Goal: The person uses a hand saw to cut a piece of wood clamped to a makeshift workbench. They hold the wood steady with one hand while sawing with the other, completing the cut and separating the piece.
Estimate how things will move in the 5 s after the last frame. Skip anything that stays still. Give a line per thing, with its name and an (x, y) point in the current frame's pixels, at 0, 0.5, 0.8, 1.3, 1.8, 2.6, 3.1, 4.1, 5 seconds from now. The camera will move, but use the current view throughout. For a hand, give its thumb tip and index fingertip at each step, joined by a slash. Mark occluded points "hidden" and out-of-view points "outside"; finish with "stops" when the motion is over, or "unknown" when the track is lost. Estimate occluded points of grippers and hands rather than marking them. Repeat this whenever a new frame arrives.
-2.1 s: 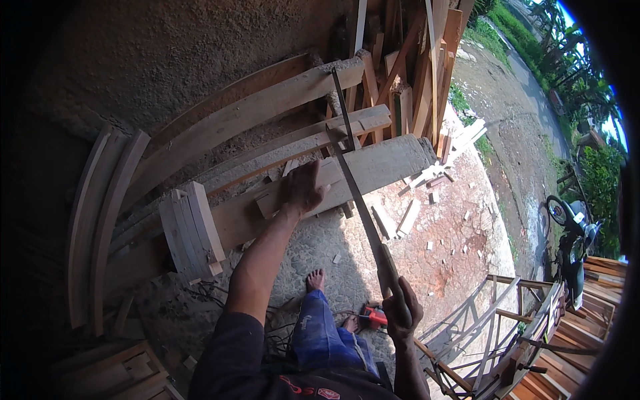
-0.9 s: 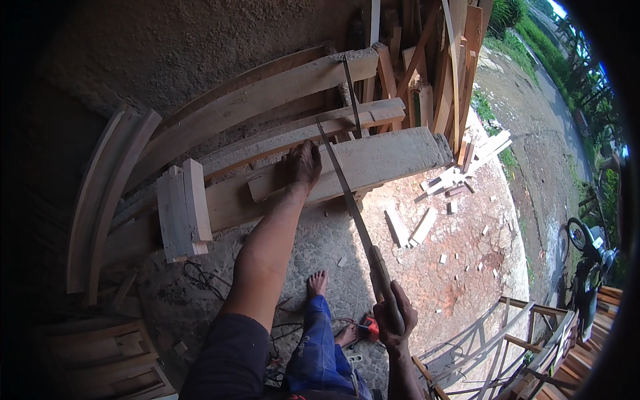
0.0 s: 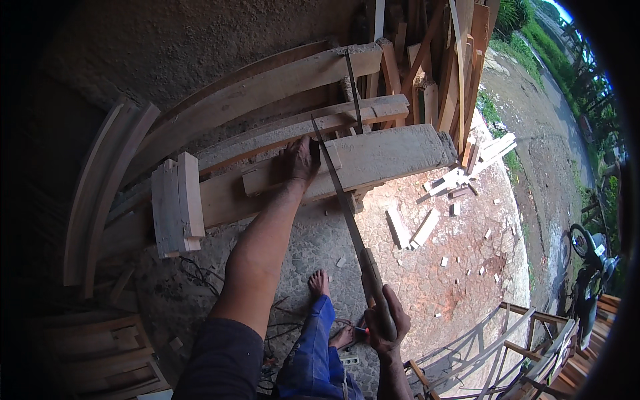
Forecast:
hand saw with wooden handle: (354, 228) (352, 224) (355, 236) (357, 245) (356, 248) (354, 233) (353, 234) (355, 244) (339, 189)
right hand: (364, 314)/(386, 289) (364, 309)/(385, 285) (366, 321)/(387, 299) (370, 334)/(393, 312) (369, 333)/(390, 311) (363, 319)/(383, 297) (368, 314)/(385, 295) (365, 325)/(384, 306) (347, 256)/(364, 230)

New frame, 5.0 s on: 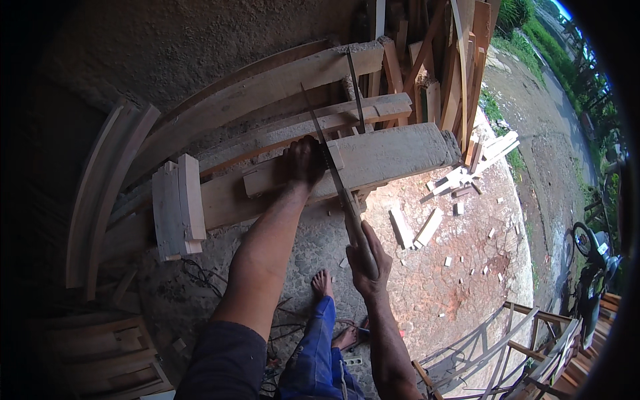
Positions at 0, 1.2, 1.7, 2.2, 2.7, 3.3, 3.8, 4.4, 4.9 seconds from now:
hand saw with wooden handle: (341, 190) (359, 254) (359, 249) (359, 251) (360, 251) (352, 211) (347, 197) (339, 172) (409, 186)
left hand: (319, 150)/(313, 150) (311, 147)/(306, 145) (312, 148)/(306, 144) (312, 147)/(305, 144) (313, 147)/(307, 144) (314, 153)/(308, 145) (313, 152)/(309, 147) (313, 155)/(306, 152) (314, 170)/(300, 144)
right hand: (350, 258)/(366, 232) (371, 335)/(390, 318) (374, 328)/(391, 312) (370, 327)/(386, 309) (374, 330)/(387, 313) (363, 291)/(380, 268) (358, 268)/(374, 239) (349, 236)/(363, 205) (419, 297)/(450, 273)

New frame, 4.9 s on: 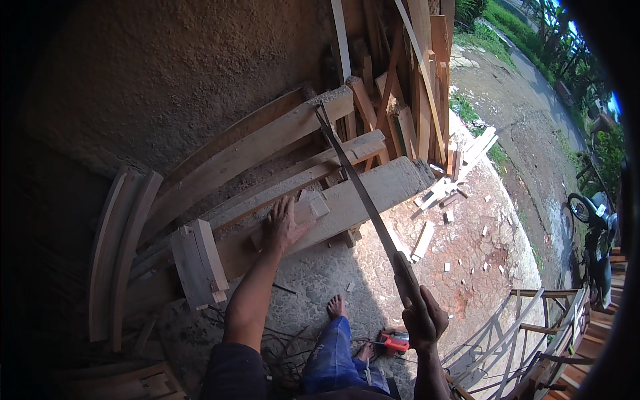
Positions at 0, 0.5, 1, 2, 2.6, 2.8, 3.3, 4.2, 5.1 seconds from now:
hand saw with wooden handle: (380, 228) (375, 246) (361, 261) (350, 261) (348, 263) (350, 267) (355, 275) (342, 251) (335, 235)
left hand: (306, 219)/(290, 198) (304, 237)/(299, 217) (305, 229)/(300, 203) (313, 205)/(308, 201) (313, 202)/(309, 201) stops
right hand: (403, 309)/(422, 287) (399, 330)/(415, 308) (385, 328)/(400, 305) (367, 322)/(380, 301) (366, 324)/(380, 301) (368, 330)/(382, 309) (373, 335)/(385, 314) (358, 305)/(370, 282) (347, 282)/(360, 259)

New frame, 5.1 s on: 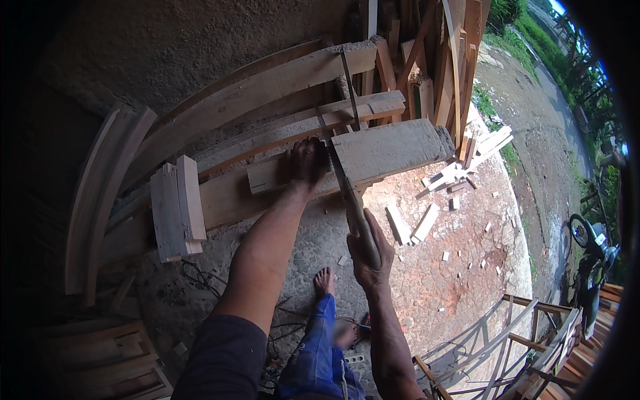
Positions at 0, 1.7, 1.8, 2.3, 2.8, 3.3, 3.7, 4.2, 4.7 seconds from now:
hand saw with wooden handle: (343, 186) (357, 257) (356, 233) (353, 229) (356, 229) (375, 196) (357, 212) (350, 205) (349, 213)
short wooden workpiece: (295, 166) (291, 172) (294, 168) (292, 168) (295, 168) (292, 168) (285, 174) stops
left hand: (320, 149)/(316, 147) (313, 154)/(310, 150) (315, 154)/(312, 150) (312, 151)/(308, 146) (315, 154)/(312, 147) (321, 146)/(311, 144) (323, 179)/(306, 147) (310, 170)/(306, 159) (312, 174)/(303, 157)
right hand: (350, 246)/(369, 219) (362, 321)/(379, 303) (363, 309)/(380, 291) (365, 302)/(383, 284) (367, 306)/(384, 286) (379, 291)/(401, 273) (367, 295)/(388, 269) (362, 290)/(385, 257) (359, 283)/(374, 248)

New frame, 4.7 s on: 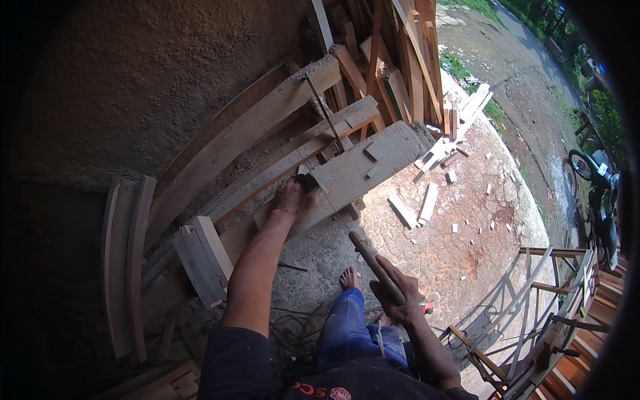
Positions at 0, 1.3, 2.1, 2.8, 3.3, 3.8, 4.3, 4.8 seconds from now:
hand saw with wooden handle: (352, 235) (367, 257) (390, 258) (468, 177) (474, 169) (473, 183) (418, 204) (383, 228)
short wooden workpiece: (287, 203) (287, 211) (297, 207) (306, 214) (309, 214) (312, 214) (311, 212) (285, 218)
left hand: (313, 197)/(301, 183) (313, 203)/(305, 193) (324, 205)/(304, 181) (330, 220)/(313, 191) (329, 220)/(311, 194) (330, 225)/(322, 196) (329, 223)/(319, 194) (280, 228)/(290, 203)
right hand: (373, 288)/(379, 259) (395, 319)/(401, 295) (430, 345)/(445, 320) (421, 264)/(421, 261) (373, 221)/(374, 216) (383, 234)/(383, 232) (385, 252)/(388, 250) (396, 291)/(398, 283)

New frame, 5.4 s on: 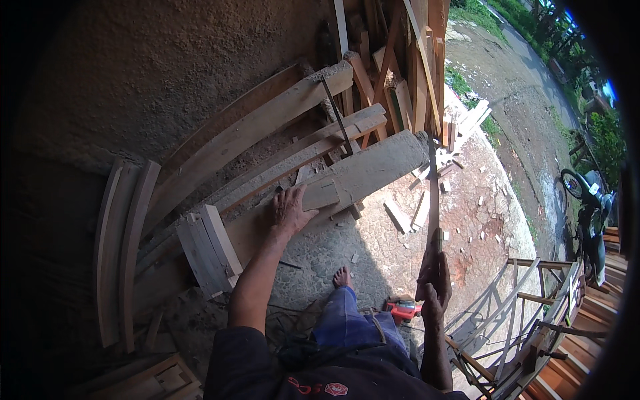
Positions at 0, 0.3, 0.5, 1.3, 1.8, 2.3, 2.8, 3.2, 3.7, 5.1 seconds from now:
hand saw with wooden handle: (434, 220) (427, 192) (379, 196) (360, 233) (362, 235) (359, 227) (354, 223) (357, 225) (358, 224) (349, 217)
left hand: (315, 213)/(304, 184) (324, 204)/(309, 178) (320, 189)/(312, 178) (320, 176)/(314, 176) (321, 178)/(315, 175) (322, 176)/(316, 175) (319, 176)/(314, 175) (320, 176)/(316, 175) (319, 176)/(314, 174) (317, 180)/(312, 180)
right hand: (423, 285)/(445, 254) (411, 279)/(435, 252) (402, 274)/(417, 253) (386, 294)/(395, 275) (384, 294)/(394, 273) (383, 286)/(391, 267) (377, 275)/(385, 254) (379, 280)/(390, 259) (379, 278)/(390, 255) (367, 260)/(375, 237)

